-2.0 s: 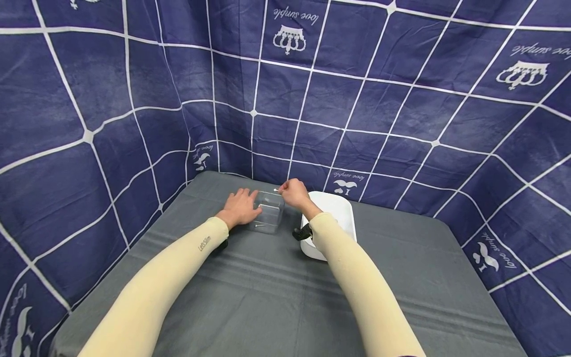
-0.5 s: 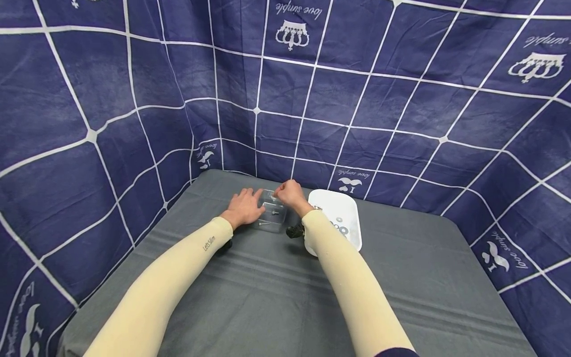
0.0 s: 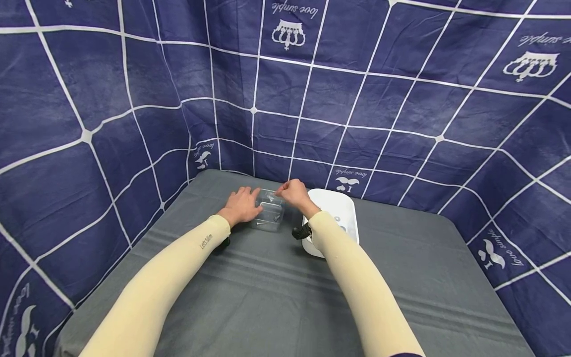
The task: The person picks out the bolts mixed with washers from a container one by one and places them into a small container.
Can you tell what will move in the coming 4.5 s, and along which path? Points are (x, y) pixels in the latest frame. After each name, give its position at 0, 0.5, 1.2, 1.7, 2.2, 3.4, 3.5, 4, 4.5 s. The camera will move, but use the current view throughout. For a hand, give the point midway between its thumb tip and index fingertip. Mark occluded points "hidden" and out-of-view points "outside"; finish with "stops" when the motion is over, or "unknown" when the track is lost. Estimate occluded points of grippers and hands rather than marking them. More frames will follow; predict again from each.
left hand: (256, 198) (259, 197) (277, 195) (292, 198) (303, 200) (311, 205) stops
right hand: (272, 196) (279, 195) (289, 192) (301, 194) (311, 194) (329, 199) (329, 199) (328, 201) (324, 201)

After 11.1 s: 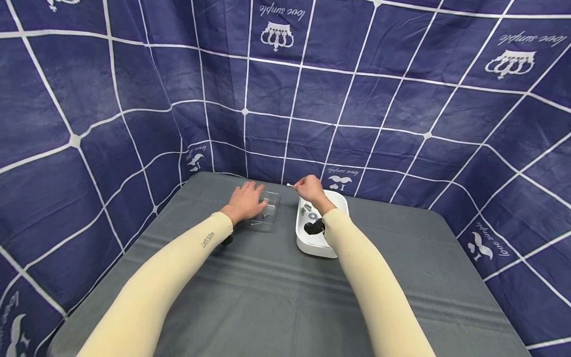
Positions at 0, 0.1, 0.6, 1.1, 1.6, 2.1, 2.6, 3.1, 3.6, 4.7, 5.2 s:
small silver bolt: (291, 185) (289, 185) (282, 186) (276, 187) (271, 187) (266, 189) (265, 196) (265, 201) (263, 206) hidden hidden
left hand: (261, 194) (259, 194) (252, 195) (249, 197) (249, 199) unknown
right hand: (292, 189) (290, 189) (283, 190) (277, 190) (272, 191) (266, 192) (269, 197) (265, 197) (266, 197) (272, 197) (281, 194)

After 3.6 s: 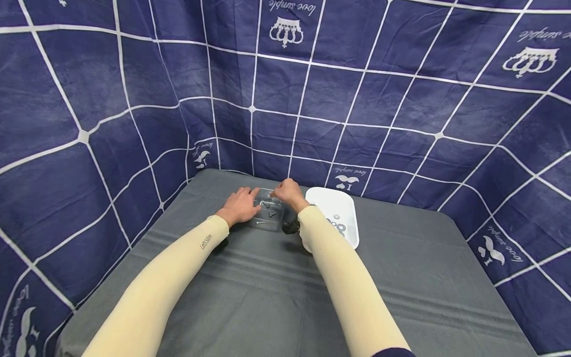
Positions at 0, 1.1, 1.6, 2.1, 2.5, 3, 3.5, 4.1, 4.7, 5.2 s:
left hand: (255, 198) (262, 195) (270, 196) (279, 195) (287, 196) (297, 197) (306, 200) (310, 203) stops
right hand: (272, 196) (278, 195) (288, 193) (300, 192) (309, 192) (318, 193) (327, 195) (335, 197) (327, 198) (322, 201)

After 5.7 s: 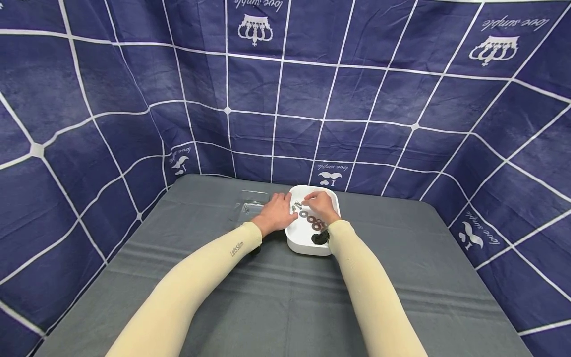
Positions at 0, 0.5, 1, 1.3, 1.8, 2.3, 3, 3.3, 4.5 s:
small silver bolt: (298, 204) (298, 204) (298, 204) (298, 204) (298, 206) (298, 206) (302, 202) (302, 200) (298, 192)
left hand: (290, 204) (289, 204) (289, 203) (289, 203) (289, 203) (289, 204) (289, 204) (289, 204) (274, 196)

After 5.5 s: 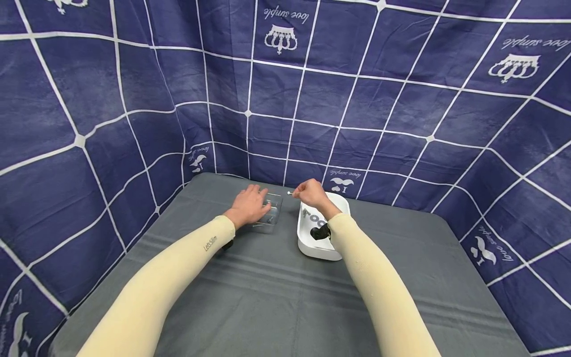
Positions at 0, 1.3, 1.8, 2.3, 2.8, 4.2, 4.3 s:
small silver bolt: (291, 193) (274, 193) (270, 192) (267, 196) (265, 208) hidden hidden
left hand: (264, 198) (252, 201) (251, 201) (251, 201) (251, 201) (267, 198) (269, 199)
right hand: (290, 196) (274, 196) (270, 195) (267, 200) (269, 200) (285, 195) (287, 195)

